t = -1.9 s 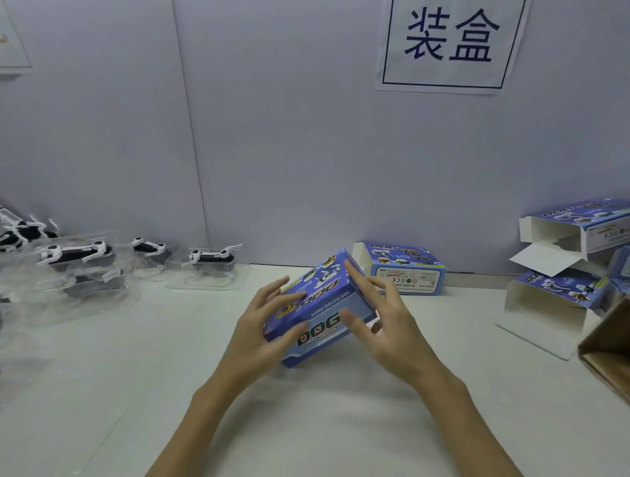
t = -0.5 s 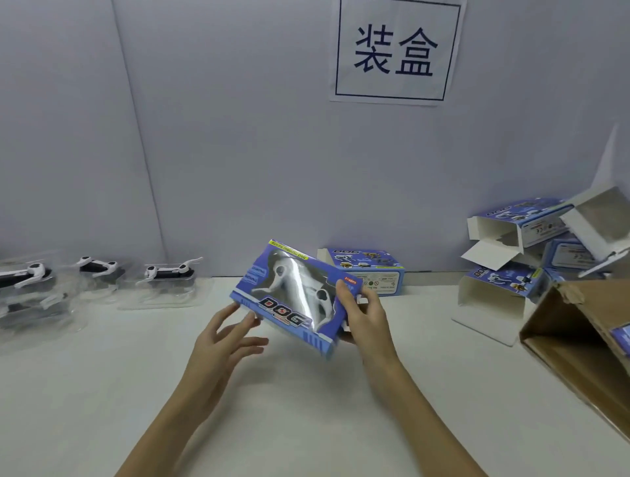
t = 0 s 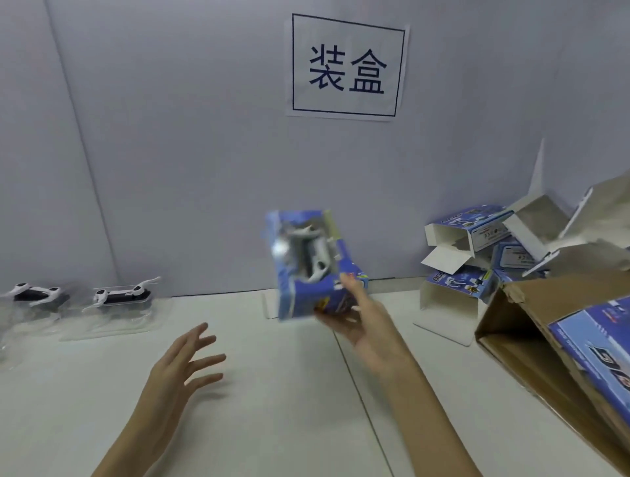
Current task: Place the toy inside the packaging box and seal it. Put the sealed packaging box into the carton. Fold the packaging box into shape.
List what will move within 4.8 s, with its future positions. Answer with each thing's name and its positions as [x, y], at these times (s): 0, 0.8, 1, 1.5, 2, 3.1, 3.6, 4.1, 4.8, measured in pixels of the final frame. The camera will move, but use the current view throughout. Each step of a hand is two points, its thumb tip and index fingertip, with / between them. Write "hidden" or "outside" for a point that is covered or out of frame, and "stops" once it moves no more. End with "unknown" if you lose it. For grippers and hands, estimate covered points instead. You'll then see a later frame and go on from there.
blue DOG toy box: [310, 264] [407, 280] stops
blue DOG toy box: [358, 279] [358, 279] [318, 280] [254, 268] [253, 335] [214, 351] [219, 348] [217, 354] [211, 349]
left hand: [191, 336]/[206, 323] [197, 337]/[220, 349] [194, 337]/[219, 348] [206, 346]/[212, 338] [213, 339]/[197, 303] [225, 339]/[203, 313] [201, 322]/[213, 318] [202, 308]/[199, 306] [215, 329]/[198, 303]
right hand: [338, 276]/[327, 285] [303, 315]/[281, 280] [311, 315]/[294, 290] [283, 277]/[280, 278] [318, 285]/[309, 288] [271, 297]/[269, 285] [272, 300]/[266, 289] [275, 293]/[275, 284] [273, 300]/[270, 287]

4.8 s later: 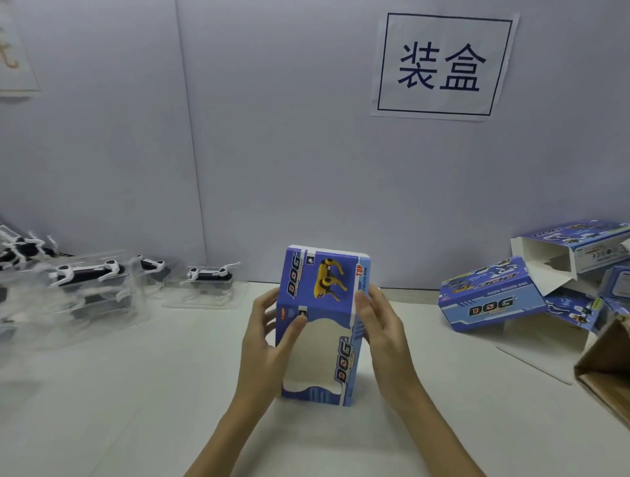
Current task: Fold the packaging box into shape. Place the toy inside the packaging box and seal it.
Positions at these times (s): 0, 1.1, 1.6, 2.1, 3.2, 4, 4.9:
blue DOG toy box: [320, 332] hidden hidden [268, 324] [267, 327] [256, 320] [264, 322]
robot dog toy in clear tray: [87, 274] [87, 274] [89, 278] [256, 251] [389, 321] [339, 385] [336, 346]
right hand: [355, 297]/[349, 284] [239, 319]/[236, 331] [126, 303]/[129, 282] [285, 276]/[293, 264] [414, 331]/[413, 313] [364, 380]/[341, 337] [350, 342]/[363, 317]

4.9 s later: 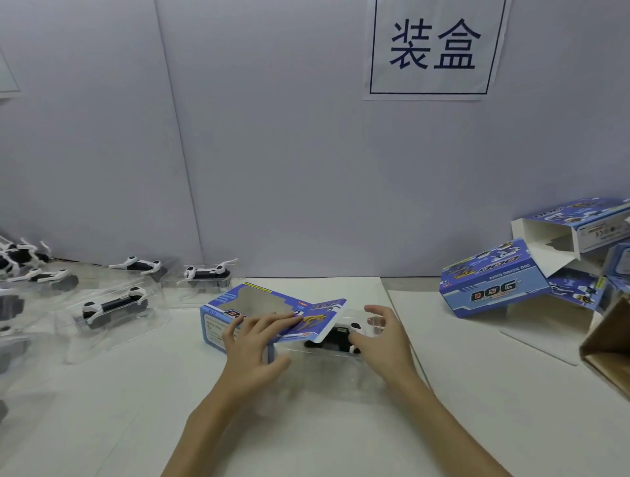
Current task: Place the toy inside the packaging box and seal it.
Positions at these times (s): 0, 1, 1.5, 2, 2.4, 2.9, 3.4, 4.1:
blue DOG toy box: [261, 319] [275, 321] [318, 311] [307, 342] [307, 343] [307, 342] [307, 343] [295, 312]
robot dog toy in clear tray: [337, 339] [273, 311] [321, 313] [308, 297] [305, 299] [305, 299] hidden hidden
left hand: [283, 357]/[302, 319] [293, 349]/[314, 323] [324, 357]/[278, 285] [281, 306]/[276, 277] [293, 305]/[283, 294] [286, 296]/[254, 256] [291, 313]/[275, 293] [318, 349]/[274, 278]
right hand: [351, 334]/[364, 308] [333, 341]/[332, 322] [369, 294]/[360, 302] [338, 299]/[346, 262] [342, 290]/[323, 291] [342, 289]/[350, 251] [351, 296]/[344, 289] [334, 307]/[338, 298]

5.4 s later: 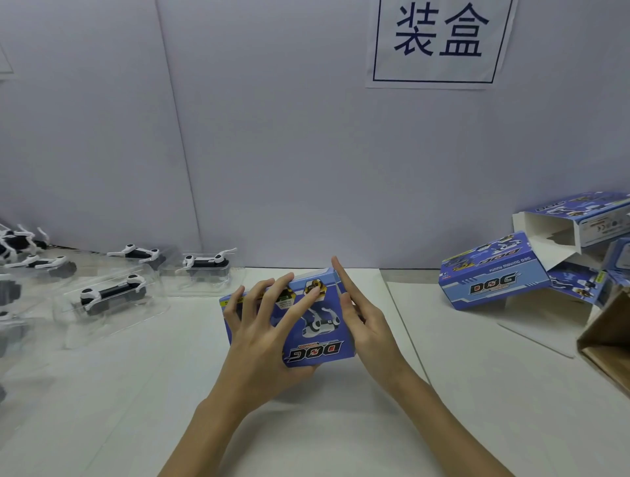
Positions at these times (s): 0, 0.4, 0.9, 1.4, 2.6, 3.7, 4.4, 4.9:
blue DOG toy box: [290, 320] [305, 306] [308, 306] [305, 305] [303, 297] [308, 319] outside outside
robot dog toy in clear tray: hidden hidden hidden hidden hidden [311, 309] outside hidden
left hand: [325, 354]/[311, 287] [333, 342]/[291, 274] [333, 339]/[292, 275] [332, 337]/[293, 278] [330, 327]/[293, 271] [291, 311]/[285, 294] [265, 299]/[296, 313] [264, 301]/[292, 320]
right hand: [335, 296]/[331, 261] [341, 289]/[333, 259] [341, 287]/[330, 259] [338, 295]/[331, 260] [325, 304]/[331, 263] [355, 289]/[355, 284] [529, 233]/[507, 224] [435, 269]/[448, 249]

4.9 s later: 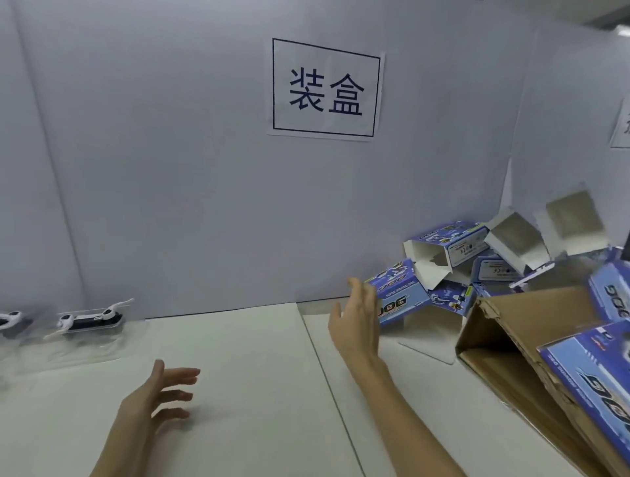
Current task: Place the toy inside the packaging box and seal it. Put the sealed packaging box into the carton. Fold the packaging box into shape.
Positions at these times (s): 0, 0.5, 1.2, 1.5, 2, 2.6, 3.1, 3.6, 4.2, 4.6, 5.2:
blue DOG toy box: [396, 293] [378, 298] [364, 262] [443, 284] stops
blue DOG toy box: [445, 307] [445, 307] [445, 307] [445, 307] [411, 312] [197, 363] [161, 358] [162, 394] [178, 402] [176, 410] [174, 417]
left hand: [160, 362]/[196, 377] [168, 365]/[200, 379] [207, 389]/[220, 396] [205, 389]/[220, 397] [210, 387]/[224, 398] [233, 397]/[189, 324] [184, 359]/[125, 317] [181, 360]/[161, 329] [179, 352]/[184, 343] [170, 346]/[151, 316] [195, 363]/[172, 325]
right hand: [339, 301]/[349, 281] [392, 282]/[418, 286] [400, 295]/[380, 289] [385, 304]/[386, 299] [379, 313]/[373, 302] [268, 326]/[249, 325] [282, 310]/[274, 283] [215, 355]/[235, 302] [241, 333]/[235, 326] [248, 331]/[252, 311] [244, 330]/[246, 321]

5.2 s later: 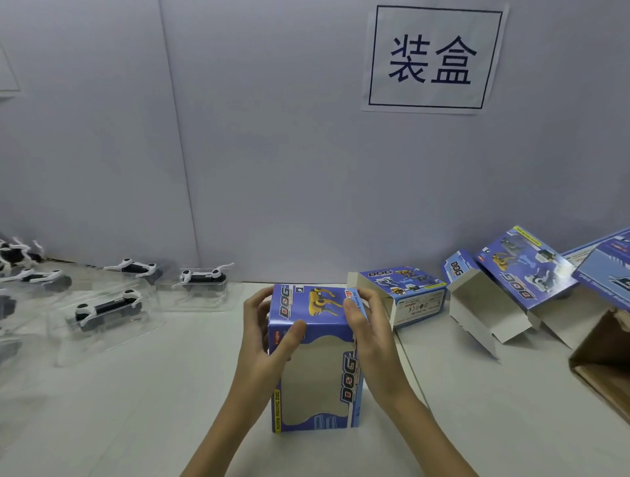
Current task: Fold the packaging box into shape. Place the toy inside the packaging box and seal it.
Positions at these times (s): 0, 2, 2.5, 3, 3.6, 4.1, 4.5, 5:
blue DOG toy box: [315, 358] [266, 327] [261, 328] [255, 329] [229, 320] [222, 309] [243, 321] [255, 326]
robot dog toy in clear tray: hidden outside [3, 365] [282, 265] [343, 320] [362, 327] [313, 371] [331, 352]
left hand: [306, 321]/[282, 286] [309, 365]/[295, 345] unknown
right hand: [345, 299]/[342, 292] [277, 318]/[266, 329] outside/[42, 339] [282, 290]/[300, 272] [369, 307]/[363, 331] [369, 353]/[379, 330] [331, 367]/[331, 338] [347, 347]/[351, 318]

